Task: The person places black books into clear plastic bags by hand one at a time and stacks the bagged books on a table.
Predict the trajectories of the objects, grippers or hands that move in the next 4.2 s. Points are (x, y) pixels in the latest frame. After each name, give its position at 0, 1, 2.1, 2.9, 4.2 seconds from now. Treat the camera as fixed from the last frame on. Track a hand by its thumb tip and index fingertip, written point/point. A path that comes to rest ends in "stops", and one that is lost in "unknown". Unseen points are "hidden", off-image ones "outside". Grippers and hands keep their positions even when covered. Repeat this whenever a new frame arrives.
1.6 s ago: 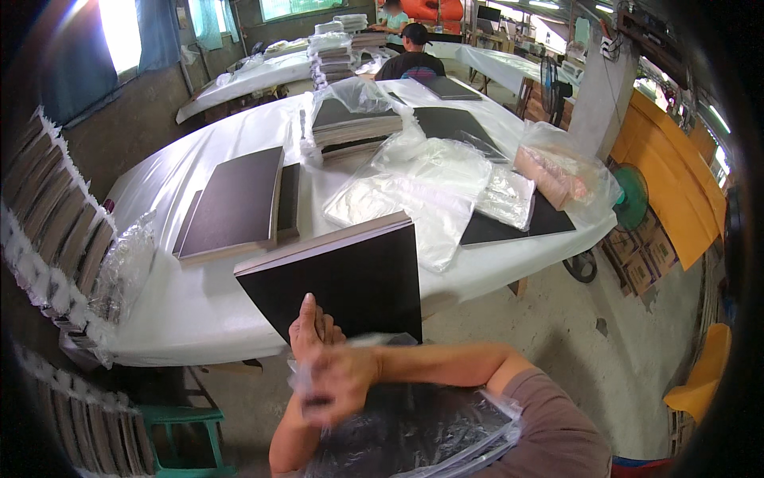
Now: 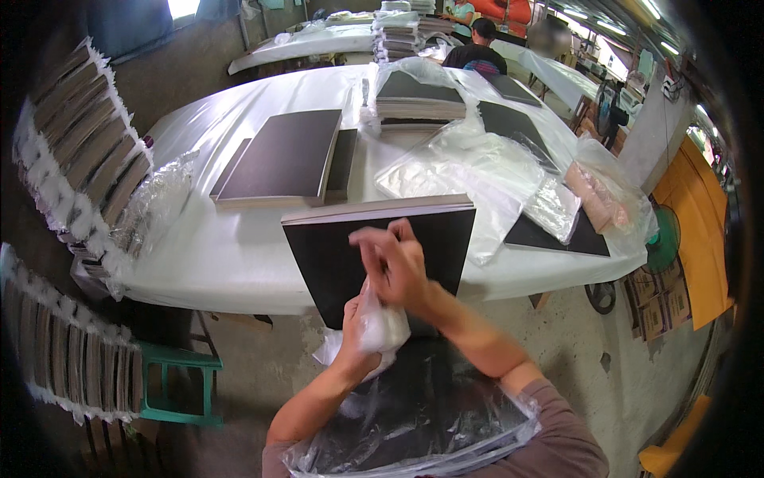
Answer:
bunch of clear plastic bags: (375, 335) (363, 312) (217, 355) (369, 308) (226, 415)
clear plastic bag: hidden hidden (442, 300) (421, 330) (345, 377)
left hand: (396, 293)/(398, 280) (378, 299)/(375, 284) (174, 298)/(183, 311) (395, 304)/(393, 297) (271, 382)/(279, 354)
right hand: (352, 283)/(347, 268) (372, 263)/(378, 236) (498, 238)/(500, 225) (453, 273)/(439, 296) (442, 381)/(421, 381)

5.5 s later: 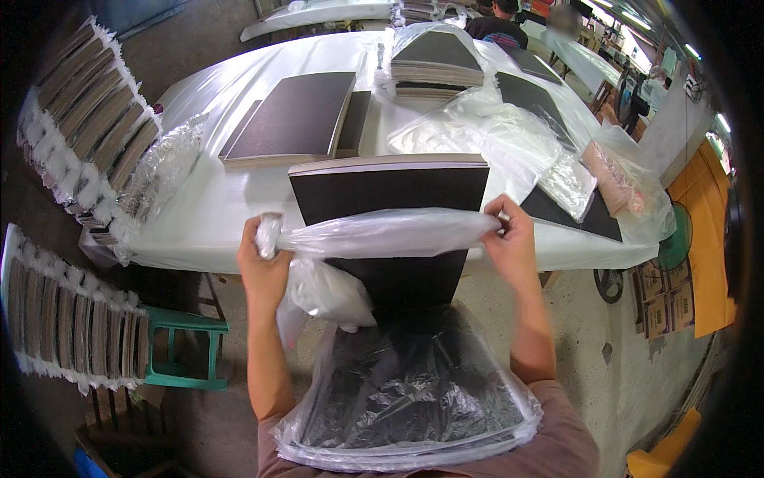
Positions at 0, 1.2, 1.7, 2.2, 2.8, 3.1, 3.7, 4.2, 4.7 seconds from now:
bunch of clear plastic bags: (313, 287) (307, 302) (327, 311) (302, 364) (310, 293) (390, 300) (376, 292) (371, 292) (265, 297)
clear plastic bag: (384, 233) (399, 256) (407, 377) (416, 390) (408, 398) stops
clear plastic bag: hidden hidden hidden hidden hidden hidden hidden (395, 258) (399, 281)
thin black and white book board: (388, 227) (389, 276) (406, 365) (415, 385) (409, 391) stops
left hand: (287, 246)/(276, 217) (302, 251)/(305, 236) (336, 315)/(327, 312) (361, 310)/(344, 296) (263, 247)/(296, 196) (362, 252)/(379, 213) (412, 274)/(403, 250) (395, 265)/(383, 255) (260, 246)/(236, 233)
right hand: (475, 221)/(486, 212) (511, 239)/(494, 213) (463, 300)/(461, 298) (445, 307)/(449, 284) (488, 286)/(489, 260) (396, 267)/(396, 246) (412, 243)/(410, 209) (409, 238)/(404, 199) (455, 231)/(453, 219)

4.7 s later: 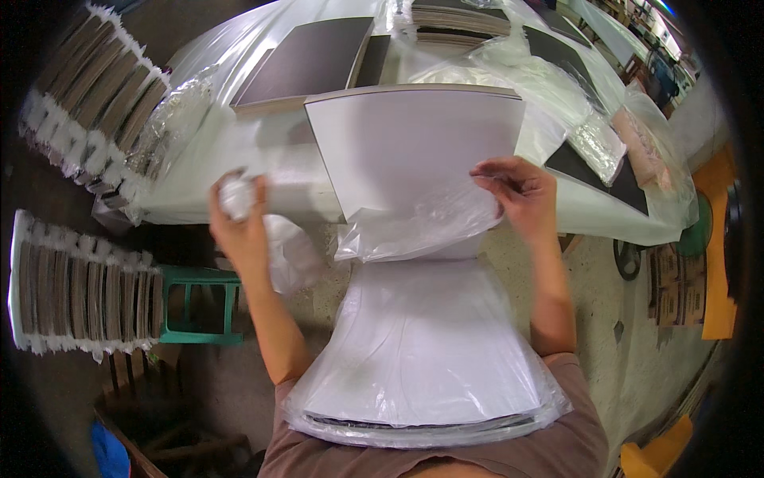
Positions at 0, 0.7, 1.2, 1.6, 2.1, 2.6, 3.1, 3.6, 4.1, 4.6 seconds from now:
bunch of clear plastic bags: (277, 239) (352, 235) (352, 247) (343, 248) (299, 261) (319, 239) (324, 240) (292, 249) (272, 223) (314, 241)
clear plastic bag: (424, 225) (442, 238) (450, 247) (463, 241) (378, 256) (412, 228) (405, 253) (427, 156) (423, 163) (435, 171)
thin black and white book board: (415, 165) (415, 165) (415, 165) (415, 165) (415, 165) (415, 165) (415, 165) (400, 188) (403, 211) (411, 211)
left hand: (273, 184)/(247, 171) (439, 215)/(433, 206) (429, 218)/(430, 214) (405, 298)/(412, 269) (263, 277)/(290, 239) (323, 247)/(344, 223) (309, 217)/(342, 193) (339, 167)/(320, 122) (330, 182)/(328, 156) (344, 176)/(352, 165)
right hand: (487, 175)/(485, 163) (473, 164)/(465, 185) (468, 164)/(466, 178) (524, 132)/(513, 143) (487, 207)/(465, 214) (462, 282)/(442, 263) (498, 242)/(481, 205) (537, 181)/(540, 136) (535, 152)/(545, 126) (574, 171)/(555, 130)

